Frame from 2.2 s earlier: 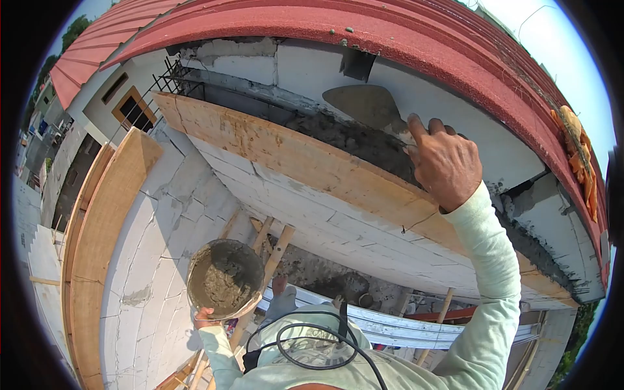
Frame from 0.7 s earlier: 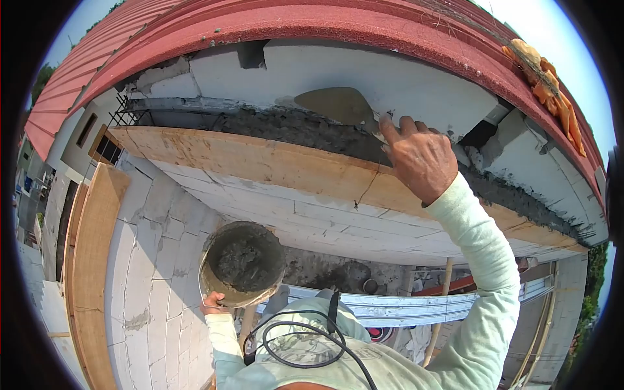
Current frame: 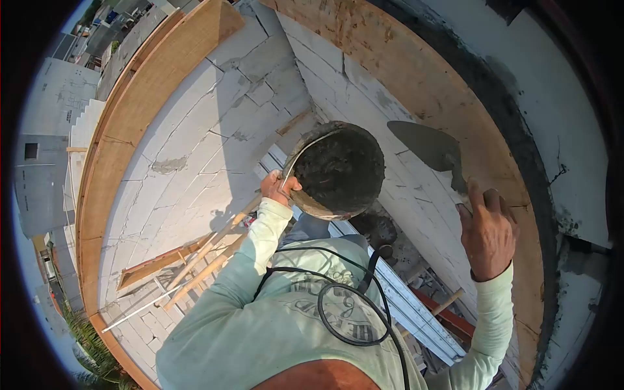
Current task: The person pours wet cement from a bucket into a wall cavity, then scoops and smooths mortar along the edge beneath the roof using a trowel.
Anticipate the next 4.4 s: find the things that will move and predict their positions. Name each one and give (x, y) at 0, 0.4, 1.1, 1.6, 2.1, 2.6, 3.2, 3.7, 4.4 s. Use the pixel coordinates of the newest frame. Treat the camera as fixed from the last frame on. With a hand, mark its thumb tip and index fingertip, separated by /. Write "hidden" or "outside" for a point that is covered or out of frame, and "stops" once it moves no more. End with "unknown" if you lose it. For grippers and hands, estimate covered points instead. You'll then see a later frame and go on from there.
mortar bucket with wire handle: (335, 171) (346, 164) (356, 169) (353, 173) (345, 177) (359, 169) (358, 167) (348, 173) (338, 161)
steel masonry trowel: (436, 154) (357, 165) (376, 157) (384, 171) (370, 183) (378, 172) (390, 175) (339, 195) (358, 181)
left hand: (294, 178)/(288, 183) (306, 170)/(298, 170) (311, 170)/(307, 165) (319, 170)/(312, 168) (313, 171)/(308, 166) (324, 160)/(318, 157) (324, 164)/(318, 160) (317, 172)/(312, 163) (291, 165)/(287, 160)
right hand: (472, 206)/(478, 176) (371, 181)/(373, 165) (386, 177)/(390, 159) (400, 185)/(404, 176) (380, 197)/(383, 185) (387, 188)/(392, 171) (401, 186)/(403, 172) (346, 207)/(351, 195) (384, 219)/(385, 201)

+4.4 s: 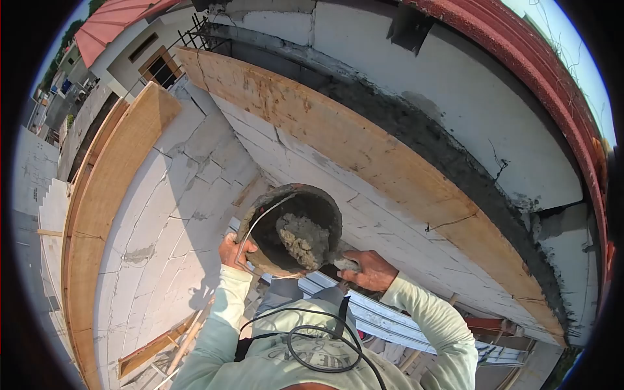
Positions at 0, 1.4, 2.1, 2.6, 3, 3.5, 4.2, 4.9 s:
mortar bucket with wire handle: (291, 230) (240, 204) (251, 198) (246, 193) (236, 195) (237, 185) (244, 195) (238, 194)
steel masonry trowel: (312, 246) (267, 156) (260, 183) (243, 190) (252, 178) (249, 194) (258, 202) (261, 205)
left hand: (250, 244)/(245, 240) (208, 221)/(211, 225) (212, 214)/(208, 211) (205, 216)/(200, 210) (202, 210)/(196, 207) (206, 207)/(200, 208) (216, 210)/(212, 213) (210, 204)/(203, 203)
right hand: (344, 273)/(342, 255) (302, 202)/(296, 171) (273, 199)/(273, 183) (258, 201)/(258, 183) (269, 192)/(263, 170) (265, 207)/(265, 189) (266, 218)/(272, 214) (268, 221)/(272, 218)

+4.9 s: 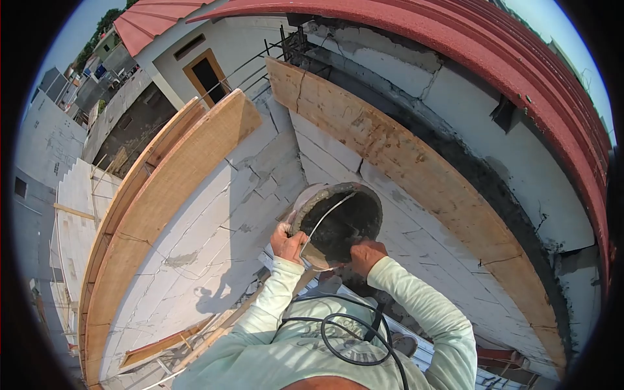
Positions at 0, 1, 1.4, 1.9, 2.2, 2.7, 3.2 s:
mortar bucket with wire handle: (336, 224) (337, 221) (328, 212) (324, 214) (319, 217) (322, 209) (335, 209)
steel masonry trowel: (351, 235) (340, 244) (332, 228) (417, 151) (432, 117) (402, 166) (348, 220)
left hand: (305, 231)/(297, 229) (307, 239)/(300, 233) (291, 230)/(285, 226) (284, 236)/(283, 233) (281, 236)/(278, 234) (286, 229)/(285, 230) (300, 227)/(295, 224)
right hand: (357, 251)/(359, 248) (347, 253)/(347, 245) (360, 247)/(362, 238) (458, 197)/(460, 184) (464, 158)/(470, 135) (430, 218)/(439, 191) (364, 236)/(363, 219)

